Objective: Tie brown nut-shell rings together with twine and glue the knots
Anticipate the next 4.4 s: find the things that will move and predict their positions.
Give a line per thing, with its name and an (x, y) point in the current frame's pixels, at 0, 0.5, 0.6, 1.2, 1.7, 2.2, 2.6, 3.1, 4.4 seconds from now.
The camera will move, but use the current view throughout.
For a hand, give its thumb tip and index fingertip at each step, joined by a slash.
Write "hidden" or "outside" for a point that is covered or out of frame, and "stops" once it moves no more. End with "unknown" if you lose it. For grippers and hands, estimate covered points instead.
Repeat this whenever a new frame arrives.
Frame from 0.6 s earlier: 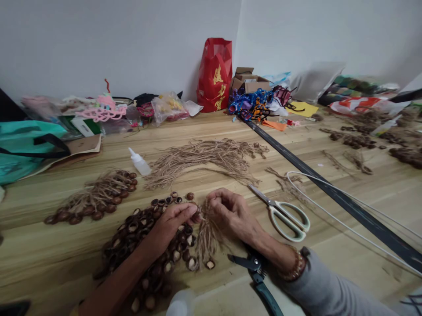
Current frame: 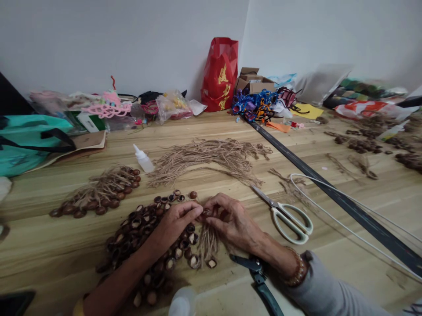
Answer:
brown nut-shell ring: (205, 213) (230, 205) (230, 205) (205, 216) (208, 218) (207, 215) stops
left hand: (204, 210)/(204, 218) (204, 219)/(203, 215) (204, 219)/(202, 214) (209, 220)/(210, 220) (211, 222)/(211, 221) (208, 219)/(208, 222) stops
right hand: (208, 220)/(205, 214) (222, 210)/(221, 206) (224, 209)/(224, 207) (210, 222)/(200, 216) (207, 224)/(200, 220) (207, 223)/(200, 219) (209, 223)/(202, 220) (207, 222)/(204, 216) (207, 222)/(201, 215)

